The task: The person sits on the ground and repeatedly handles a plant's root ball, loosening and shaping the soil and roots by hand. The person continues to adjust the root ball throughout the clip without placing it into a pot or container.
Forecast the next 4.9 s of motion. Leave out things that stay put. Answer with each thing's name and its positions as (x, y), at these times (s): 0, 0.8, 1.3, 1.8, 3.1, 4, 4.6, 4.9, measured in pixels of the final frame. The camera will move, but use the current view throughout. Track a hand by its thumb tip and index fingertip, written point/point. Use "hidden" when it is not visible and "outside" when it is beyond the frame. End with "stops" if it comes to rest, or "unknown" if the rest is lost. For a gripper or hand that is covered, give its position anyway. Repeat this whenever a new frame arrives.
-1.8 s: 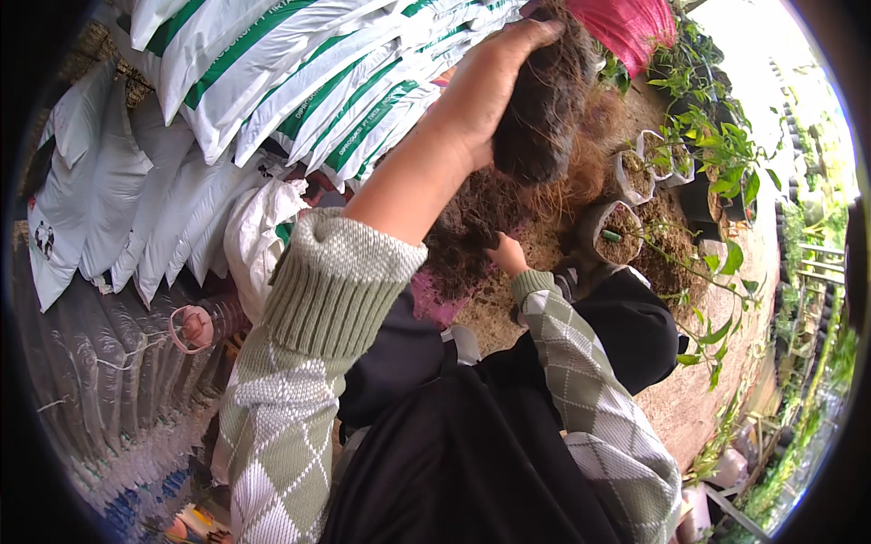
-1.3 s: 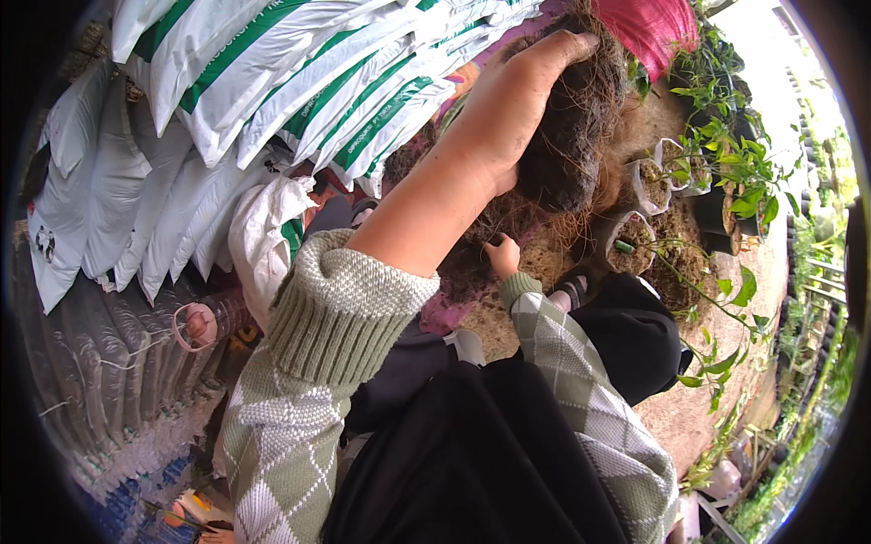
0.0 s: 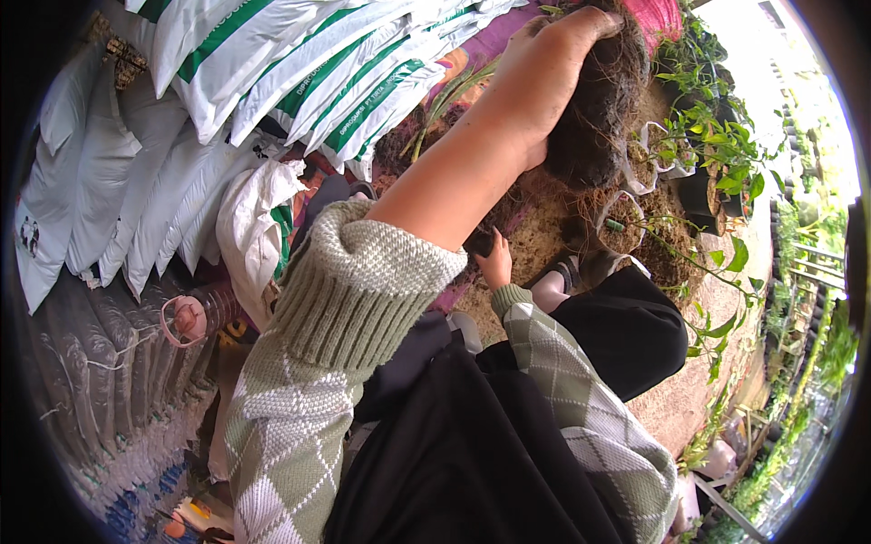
snake plant with soil-covered root ball: (597, 102) (583, 89) (586, 81) (588, 82) (582, 108) (619, 148) (610, 138) (612, 138)
left hand: (606, 9)/(633, 32) (594, 12)/(602, 23) (590, 1)/(612, 26) outside/(613, 23) (594, 31)/(618, 65) (590, 72)/(624, 102) (624, 104)/(611, 85) (628, 102)/(619, 87)
right hand: (481, 252)/(493, 228) (502, 216)/(514, 197) (510, 200)/(524, 170) (521, 205)/(535, 169) (592, 165)/(590, 129) (638, 197)/(675, 166) (626, 209)/(640, 157) (625, 214)/(642, 167)

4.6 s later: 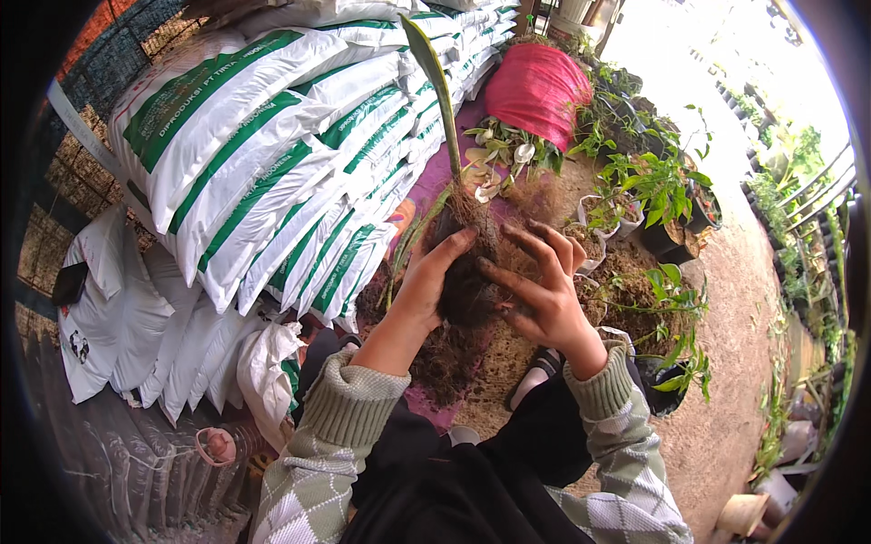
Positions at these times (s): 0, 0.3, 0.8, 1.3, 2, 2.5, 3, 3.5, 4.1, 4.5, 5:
snake plant with soil-covered root ball: (468, 261) (468, 261) (464, 265) (458, 274) (465, 285) (478, 286) (475, 288) (458, 279) (482, 272) (497, 270) (505, 270)
left hand: (468, 232)/(471, 214) (466, 231)/(474, 214) (492, 278)/(463, 219) (478, 308)/(444, 236) (477, 319)/(444, 241) (494, 323)/(469, 251) (486, 325)/(449, 249) (466, 309)/(428, 234) (483, 304)/(455, 236) (497, 305)/(472, 235) (503, 306)/(477, 235)
right hand: (501, 306)/(485, 268) (500, 311)/(490, 274) (515, 267)/(503, 232) (509, 272)/(504, 258) (508, 277)/(491, 258) (545, 247)/(541, 238) (597, 214)/(594, 199) (593, 214)/(589, 203) (508, 255)/(512, 237) (533, 235)/(538, 218) (584, 207)/(590, 191)

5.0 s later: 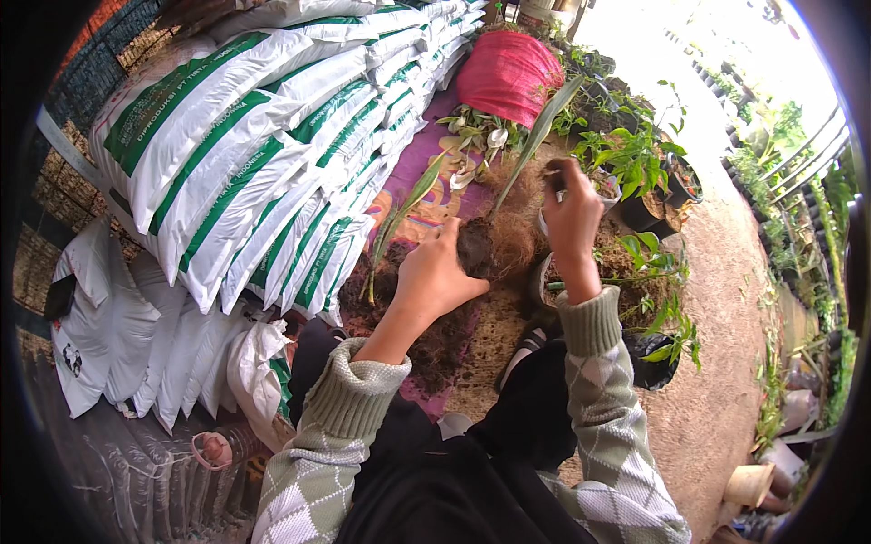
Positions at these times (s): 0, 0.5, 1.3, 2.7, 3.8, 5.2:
snake plant with soil-covered root ball: (476, 248) (437, 254) (433, 260) (467, 241) (449, 237) (458, 268)
left hand: (478, 284)/(446, 216) (440, 283)/(404, 217) (441, 290)/(407, 224) (472, 278)/(440, 207) (457, 268)/(420, 203) (461, 239)/(434, 229)
right hand: (551, 180)/(556, 164) (575, 189)/(577, 181) (511, 238)/(504, 191) (506, 202)/(501, 191) (578, 177)/(576, 171) (510, 203)/(507, 191)

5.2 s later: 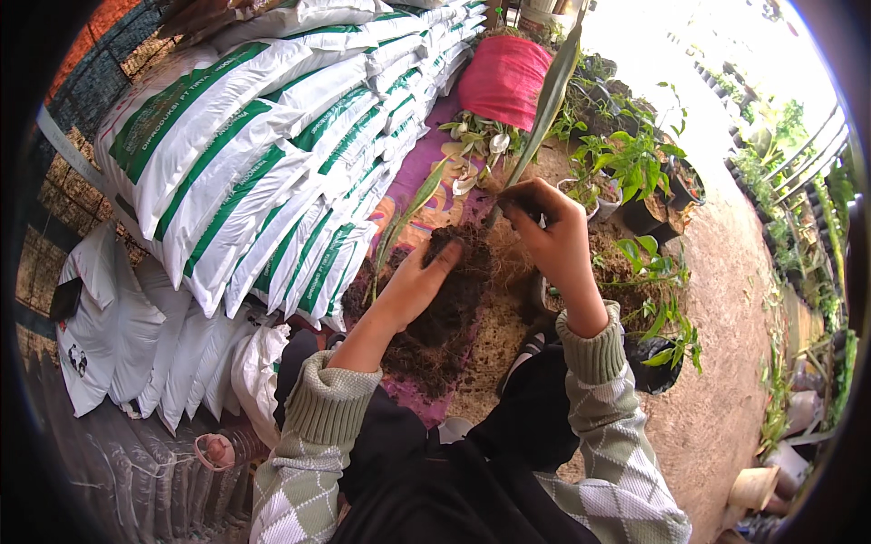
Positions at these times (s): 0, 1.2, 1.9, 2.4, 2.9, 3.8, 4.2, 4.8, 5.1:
snake plant with soil-covered root ball: (459, 272) (409, 264) (428, 268) (457, 251) (478, 258) (460, 255) (450, 253) (445, 247) (441, 243)
left hand: (460, 243)/(435, 234) (398, 219)/(395, 216) (398, 221)/(407, 222) (473, 285)/(444, 230) (489, 287)/(459, 229) (448, 221)/(458, 207) (421, 213)/(455, 206) (448, 228)/(450, 201) (446, 223)/(446, 199)
right hand: (508, 208)/(506, 196) (571, 205)/(576, 190) (552, 212)/(548, 188) (476, 264)/(450, 230) (504, 245)/(500, 220) (507, 255)/(477, 234) (496, 270)/(482, 236) (459, 276)/(478, 202) (464, 255)/(482, 188)

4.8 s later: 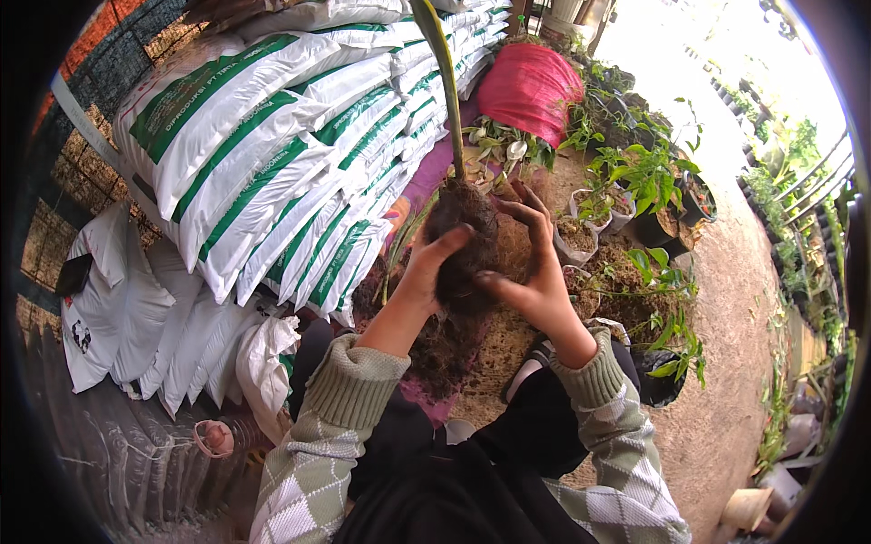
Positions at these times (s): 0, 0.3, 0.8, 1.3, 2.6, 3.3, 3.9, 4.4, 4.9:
snake plant with soil-covered root ball: (463, 248) (458, 244) (454, 235) (458, 241) (459, 240) (485, 245) (479, 243) (483, 259) (473, 257)
left hand: (466, 229)/(468, 204) (464, 224)/(465, 201) (459, 227)/(460, 197) (455, 219)/(467, 200) (479, 269)/(442, 203) (489, 269)/(472, 205) (487, 266)/(463, 208) (497, 281)/(472, 219) (491, 254)/(476, 216)
right hand: (475, 277)/(498, 205) (480, 256)/(501, 192) (494, 267)/(487, 234) (486, 263)/(485, 216) (480, 266)/(466, 228) (503, 239)/(496, 209) (489, 266)/(482, 236) (494, 258)/(493, 238) (506, 267)/(488, 236)

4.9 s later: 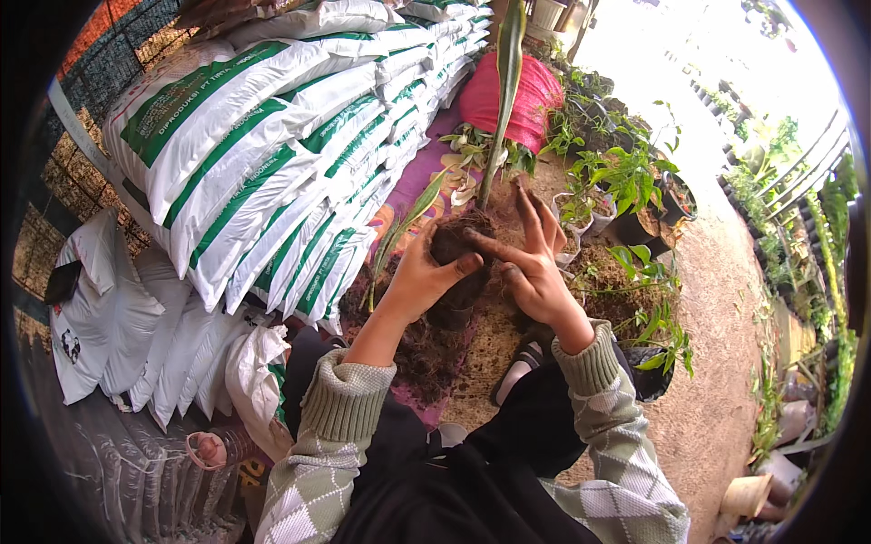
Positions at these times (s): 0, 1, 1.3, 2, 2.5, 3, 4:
left hand: (479, 254)/(462, 219) (476, 271)/(461, 229) (477, 275)/(456, 226) (460, 273)/(420, 208) (461, 277)/(431, 202) (459, 288)/(421, 194) (440, 235)/(441, 215)
right hand: (493, 266)/(475, 237) (498, 246)/(483, 221) (490, 255)/(475, 230) (465, 266)/(456, 238) (458, 267)/(451, 237) (460, 280)/(447, 260) (510, 264)/(475, 243)

